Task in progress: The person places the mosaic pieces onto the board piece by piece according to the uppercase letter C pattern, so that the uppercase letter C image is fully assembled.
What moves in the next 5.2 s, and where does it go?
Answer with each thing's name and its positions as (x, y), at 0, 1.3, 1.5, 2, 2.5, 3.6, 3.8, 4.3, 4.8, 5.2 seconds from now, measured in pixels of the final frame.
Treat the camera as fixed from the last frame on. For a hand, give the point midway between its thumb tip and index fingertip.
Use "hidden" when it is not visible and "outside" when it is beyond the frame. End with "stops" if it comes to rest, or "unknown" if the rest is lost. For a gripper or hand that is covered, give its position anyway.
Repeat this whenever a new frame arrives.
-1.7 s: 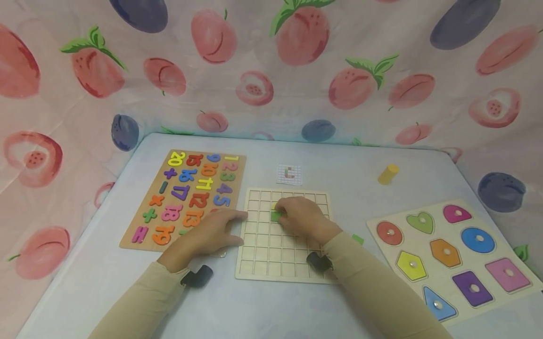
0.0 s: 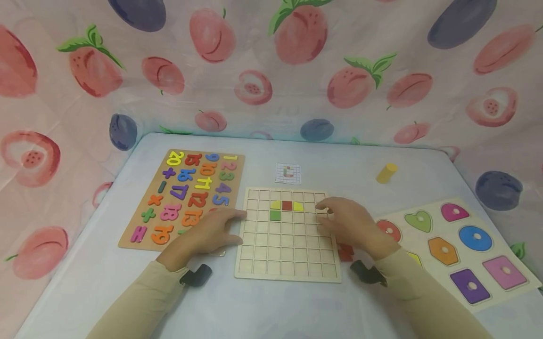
green square tile: hidden hidden hidden (354, 238) (356, 237) (357, 237) (356, 235) (345, 230) (333, 228) (323, 225)
right hand: (318, 213) (347, 229) (351, 231) (354, 235) (356, 235) (358, 236) (357, 233) (347, 230) (334, 227) (324, 225)

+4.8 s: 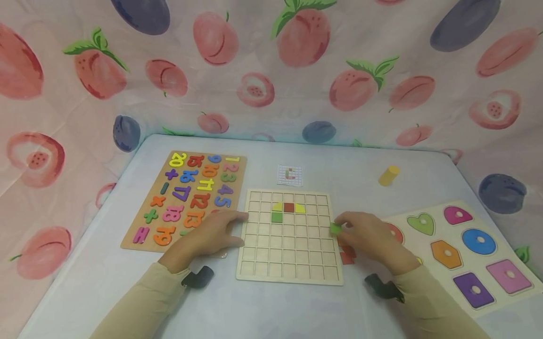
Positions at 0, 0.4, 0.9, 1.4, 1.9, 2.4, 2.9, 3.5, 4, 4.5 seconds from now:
green square tile: (335, 230) (325, 227) (315, 226) (302, 227) (291, 227) (284, 226) (281, 227) stops
right hand: (336, 229) (326, 227) (316, 226) (303, 226) (293, 227) (285, 226) (281, 225) stops

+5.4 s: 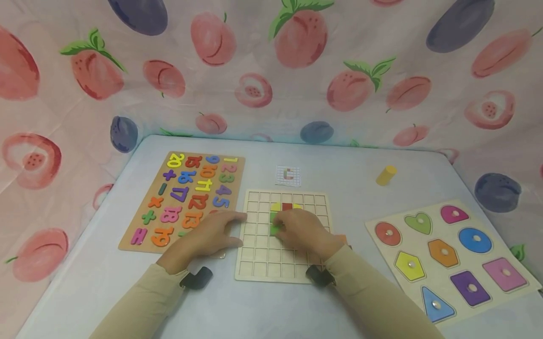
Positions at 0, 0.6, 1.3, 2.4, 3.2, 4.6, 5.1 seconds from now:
right hand: (277, 229) (276, 227) (277, 226) (326, 221) (342, 232) (350, 244) (350, 241)

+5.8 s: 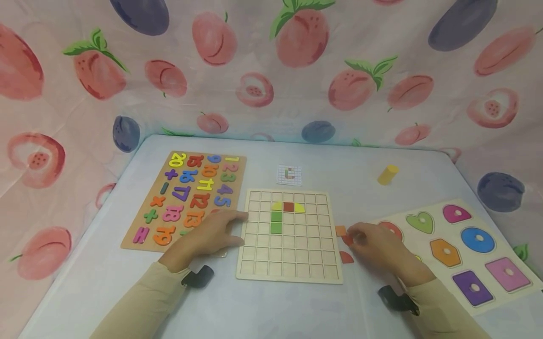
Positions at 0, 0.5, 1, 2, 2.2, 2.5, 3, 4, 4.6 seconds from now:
red quarter-circle tile: (348, 239) (348, 239) (328, 234) (290, 241) (285, 241) (281, 241) (279, 240) stops
right hand: (350, 239) (350, 239) (329, 236) (293, 240) (288, 241) (283, 242) (279, 240) stops

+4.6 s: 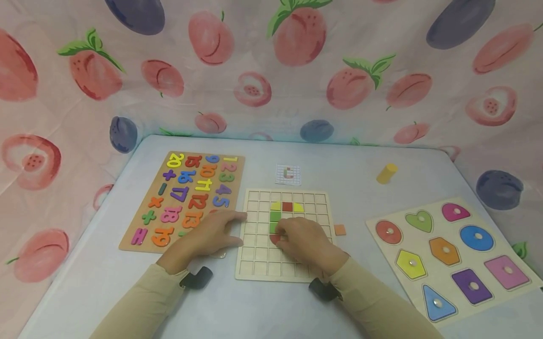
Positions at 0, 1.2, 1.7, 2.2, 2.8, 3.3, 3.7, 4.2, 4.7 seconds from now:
orange square tile: (340, 230) (340, 230) (340, 230) (341, 230) (340, 231) (337, 230) (327, 233) (314, 235) (303, 237)
right hand: (278, 239) (324, 223) (336, 222) (345, 228) (344, 228) (339, 228) (328, 232) (316, 233) (305, 235)

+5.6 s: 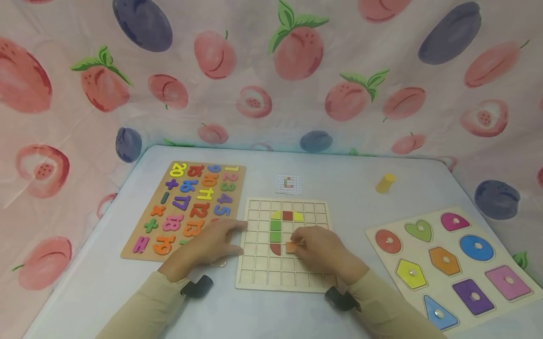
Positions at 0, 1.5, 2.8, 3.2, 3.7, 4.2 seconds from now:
right hand: (294, 245) (292, 247) (300, 240) (317, 234) (330, 237) (340, 243)

